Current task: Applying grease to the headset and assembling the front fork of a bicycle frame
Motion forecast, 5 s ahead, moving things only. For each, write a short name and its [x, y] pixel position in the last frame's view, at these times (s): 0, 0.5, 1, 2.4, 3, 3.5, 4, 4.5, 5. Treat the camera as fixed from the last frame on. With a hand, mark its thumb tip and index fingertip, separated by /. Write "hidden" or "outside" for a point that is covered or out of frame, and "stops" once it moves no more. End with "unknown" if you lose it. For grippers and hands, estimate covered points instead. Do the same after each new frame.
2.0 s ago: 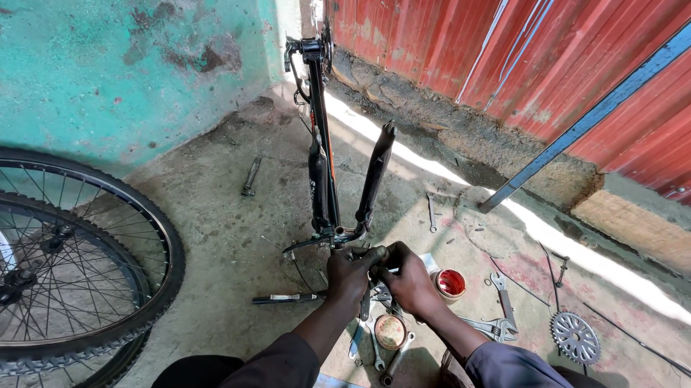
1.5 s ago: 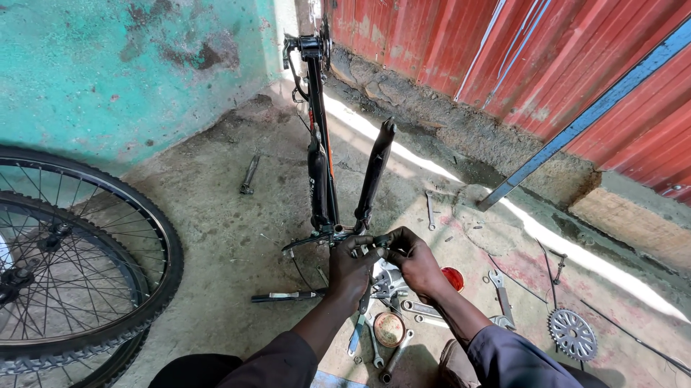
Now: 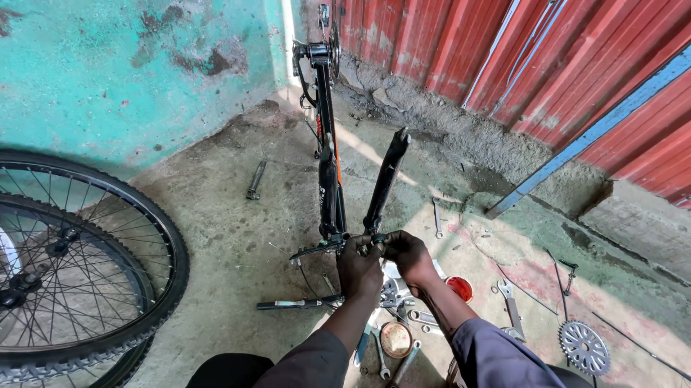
folding hex key multi-tool: hidden hidden hidden [380, 301] [349, 312] [349, 364] outside [335, 349] [347, 300]
small metal brake arm: [377, 239] [376, 238] [376, 236] [379, 233] [385, 224] stops
left hand: [377, 244]/[370, 240] [375, 242]/[372, 239] [376, 241]/[372, 238] [374, 242]/[365, 239] [337, 254]/[347, 267] [361, 302]/[359, 315] [326, 339]/[315, 351] [336, 307]/[333, 315] [338, 256]/[341, 274]
right hand: [382, 251]/[383, 242] [380, 249]/[383, 242] [381, 247]/[383, 239] [381, 244]/[382, 231] [367, 301]/[366, 287] [356, 370]/[364, 362] [351, 381]/[349, 382] [342, 322]/[345, 333] [370, 276]/[347, 292]

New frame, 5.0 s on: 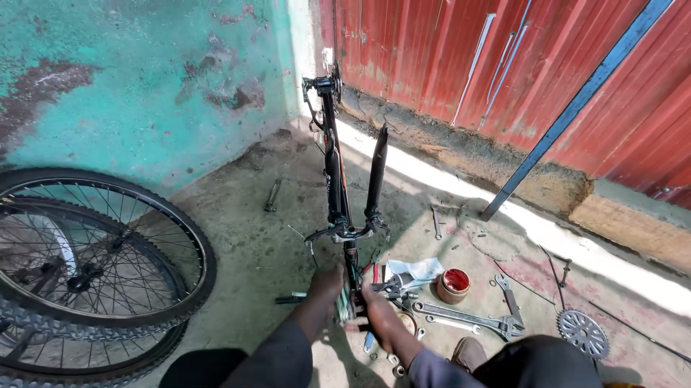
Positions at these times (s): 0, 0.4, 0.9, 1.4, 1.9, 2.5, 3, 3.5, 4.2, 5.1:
folding hex key multi-tool: [349, 306] [381, 291] [381, 264] [383, 257] [384, 261] [379, 272] stops
black bicycle front fork: [375, 189] [375, 189] [378, 194] [370, 189] [365, 193] [368, 209] stops
small metal brake arm: [379, 224] [379, 224] [382, 226] [372, 219] [367, 222] [371, 242] [372, 239] [371, 239] [373, 242] [377, 244]
left hand: [340, 268]/[343, 285] [359, 264]/[371, 267] [368, 251]/[378, 247] [369, 245]/[375, 243] [370, 248]/[375, 244] [376, 256]/[380, 261] [374, 255]/[379, 259] [372, 253]/[378, 259] [376, 261]/[377, 261] [374, 252]/[382, 253]
right hand: [367, 280]/[348, 297] [376, 292]/[390, 274] [394, 270]/[395, 276] [385, 271]/[391, 280] [380, 274]/[391, 275] [371, 279]/[378, 273] [374, 271]/[376, 270] [375, 263]/[375, 268] [375, 263]/[380, 273] [377, 267]/[377, 274]

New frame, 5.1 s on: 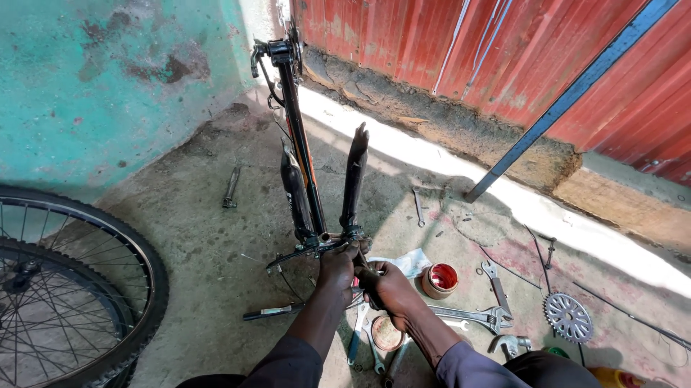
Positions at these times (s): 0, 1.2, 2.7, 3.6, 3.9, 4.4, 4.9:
folding hex key multi-tool: [363, 269] [370, 279] [368, 285] [377, 280] [371, 279] [368, 276] [368, 288]
left hand: [356, 245]/[365, 244] [363, 263]/[371, 274] [359, 268]/[361, 270] [368, 263]/[376, 274] [372, 265]/[369, 266] [340, 263]/[349, 266] [356, 265]/[366, 275]
right hand: [361, 267]/[362, 275] [364, 263]/[357, 278] [371, 269]/[359, 283] [386, 263]/[372, 273] [384, 260]/[374, 275] [361, 284]/[381, 268] [376, 273]/[359, 280]

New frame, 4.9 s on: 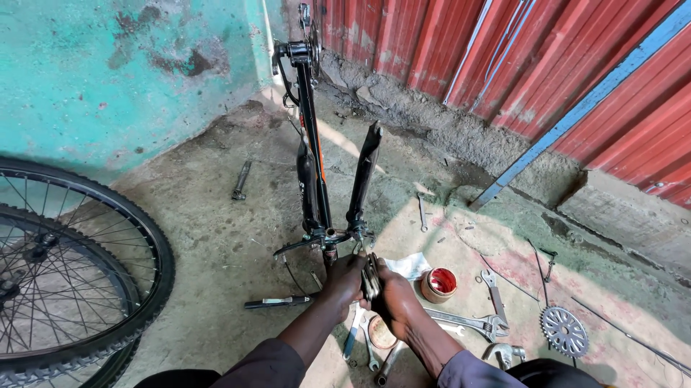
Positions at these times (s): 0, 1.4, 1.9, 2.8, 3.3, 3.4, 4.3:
folding hex key multi-tool: [371, 278] [372, 257] [370, 255] [371, 259] [373, 268] [374, 266] [367, 269]
left hand: [361, 256]/[370, 266] [357, 263]/[350, 269] [317, 203]/[325, 208] [355, 246]/[358, 252] [364, 249]/[370, 262] [367, 253]/[373, 256] [359, 257]/[357, 255]
right hand: [380, 264]/[363, 270] [363, 265]/[381, 250] [356, 264]/[376, 259] [366, 257]/[371, 261] [388, 256]/[367, 269] [388, 255]/[371, 271] [382, 249]/[366, 263]

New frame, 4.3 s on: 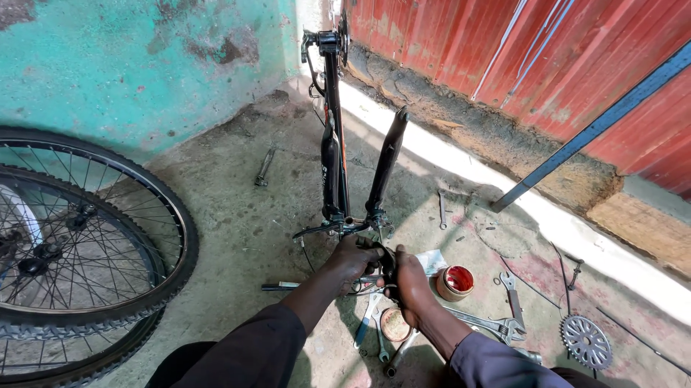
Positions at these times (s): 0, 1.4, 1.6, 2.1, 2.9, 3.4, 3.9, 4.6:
folding hex key multi-tool: [388, 265] [387, 257] [389, 259] [396, 253] [392, 262] [392, 262] [386, 252] [386, 256]
left hand: [380, 253]/[378, 251] [378, 239]/[376, 248] [370, 242]/[377, 250] [387, 244]/[391, 247] [374, 241]/[376, 249] [391, 250]/[390, 246] [370, 236]/[373, 245] [380, 239]/[387, 246]
right hand: [405, 246]/[386, 259] [382, 265]/[393, 261] [381, 264]/[389, 259] [415, 240]/[396, 263] [391, 257]/[388, 260] [414, 238]/[386, 261] [377, 261]/[391, 255] [391, 235]/[374, 249]

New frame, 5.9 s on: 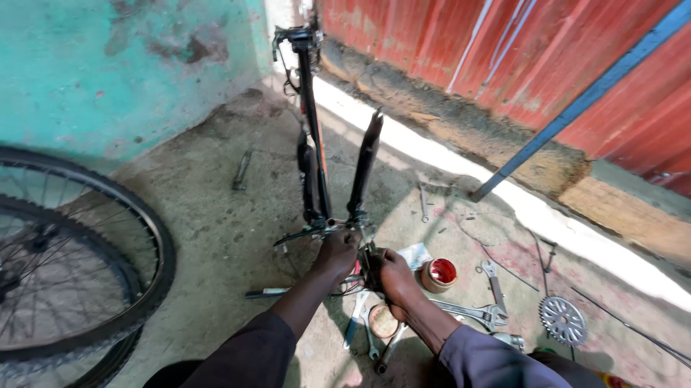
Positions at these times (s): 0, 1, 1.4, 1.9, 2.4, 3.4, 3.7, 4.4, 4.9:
folding hex key multi-tool: [371, 267] [370, 264] [365, 254] [366, 262] [368, 267] [369, 268] [369, 265] [373, 264] [373, 254]
left hand: [356, 237]/[363, 243] [369, 236]/[364, 243] [355, 226]/[357, 240] [356, 241]/[360, 239] [361, 239]/[365, 249] [357, 216]/[355, 226] [354, 215]/[353, 224] [360, 218]/[352, 224] [353, 222]/[353, 233]
right hand: [371, 253]/[363, 258] [379, 240]/[371, 257] [358, 259]/[377, 248] [373, 237]/[362, 258] [369, 252]/[361, 260] [369, 252]/[363, 259] [368, 248]/[363, 259] [370, 247]/[366, 258] [363, 257]/[367, 250]

